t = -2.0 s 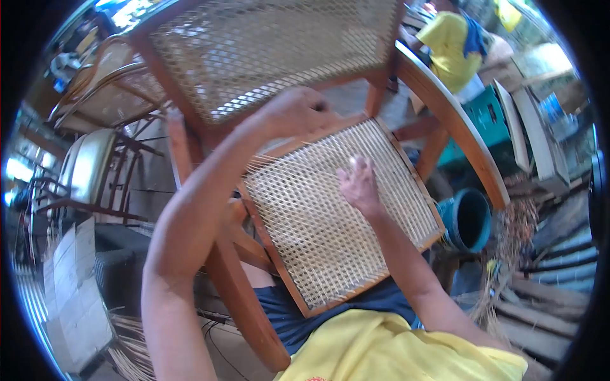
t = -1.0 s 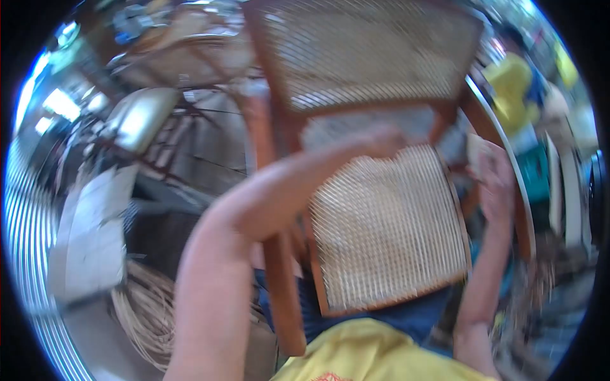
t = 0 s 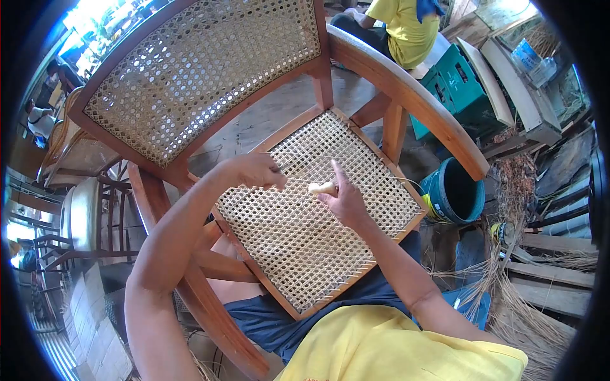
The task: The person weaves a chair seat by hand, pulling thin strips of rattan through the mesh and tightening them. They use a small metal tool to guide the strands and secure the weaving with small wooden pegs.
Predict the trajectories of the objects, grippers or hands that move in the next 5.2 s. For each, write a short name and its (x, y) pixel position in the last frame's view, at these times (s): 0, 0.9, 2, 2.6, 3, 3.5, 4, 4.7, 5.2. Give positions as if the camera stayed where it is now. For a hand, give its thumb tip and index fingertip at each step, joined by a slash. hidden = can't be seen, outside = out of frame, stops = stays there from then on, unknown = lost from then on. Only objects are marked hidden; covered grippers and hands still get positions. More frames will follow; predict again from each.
small whitish sponge wad: (322, 189) (321, 157) (332, 224) stops
small metal weaving tool: (279, 171) (269, 117) (248, 132) (278, 168) (306, 174) (311, 180) (299, 173) (282, 164) (300, 174)
thin rattan strand: (297, 181) hidden (272, 162) (317, 160) (324, 165) (322, 168) (293, 159) (317, 160) (316, 168)
left hand: (286, 180)/(277, 184) (284, 141)/(275, 154) (257, 138)/(244, 134) (272, 171)/(269, 170) (300, 178)/(293, 185) (310, 168)/(308, 181) (252, 155)/(249, 156) (280, 167)/(271, 174) (293, 175)/(287, 181)
right hand: (317, 196)/(335, 164) (315, 163)/(317, 158) (316, 187)/(315, 171) (335, 147)/(335, 150) (344, 159)/(341, 160) (336, 160)/(333, 162) (329, 167)/(327, 164) (322, 137)/(322, 143) (330, 160)/(329, 160)

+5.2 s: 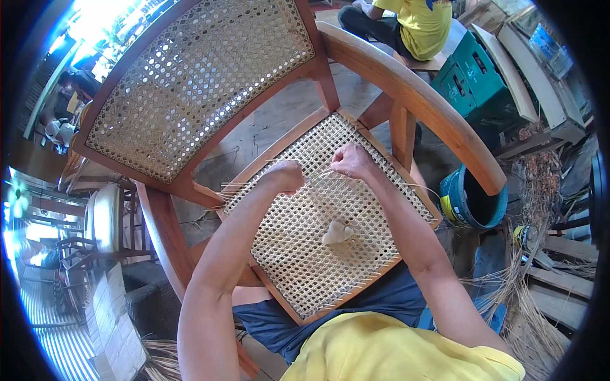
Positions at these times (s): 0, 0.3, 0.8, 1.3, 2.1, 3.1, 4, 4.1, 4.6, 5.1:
small metal weaving tool: (305, 182) (307, 184) hidden hidden (263, 171) (278, 189) (275, 179) (274, 178) (272, 172) hidden
thin rattan strand: (320, 175) (320, 175) (288, 170) (288, 187) (293, 181) (305, 183) (296, 185) (297, 187) (292, 181) (281, 171)
left hand: (298, 183)/(292, 189) (307, 179)/(300, 188) (259, 168)/(254, 165) (245, 183)/(241, 177) (251, 192)/(252, 186) (274, 195)/(270, 194) (270, 196)/(271, 194) (272, 194)/(273, 193) (263, 186)/(263, 184) (235, 172)/(236, 168)
right hand: (335, 168)/(335, 167) (333, 168)/(331, 167) (320, 174)/(319, 166) (323, 179)/(328, 170) (326, 177)/(326, 165) (324, 167)/(326, 166) (315, 168)/(317, 170) (317, 169)/(320, 170) (312, 185)/(323, 177) (315, 179)/(318, 175)

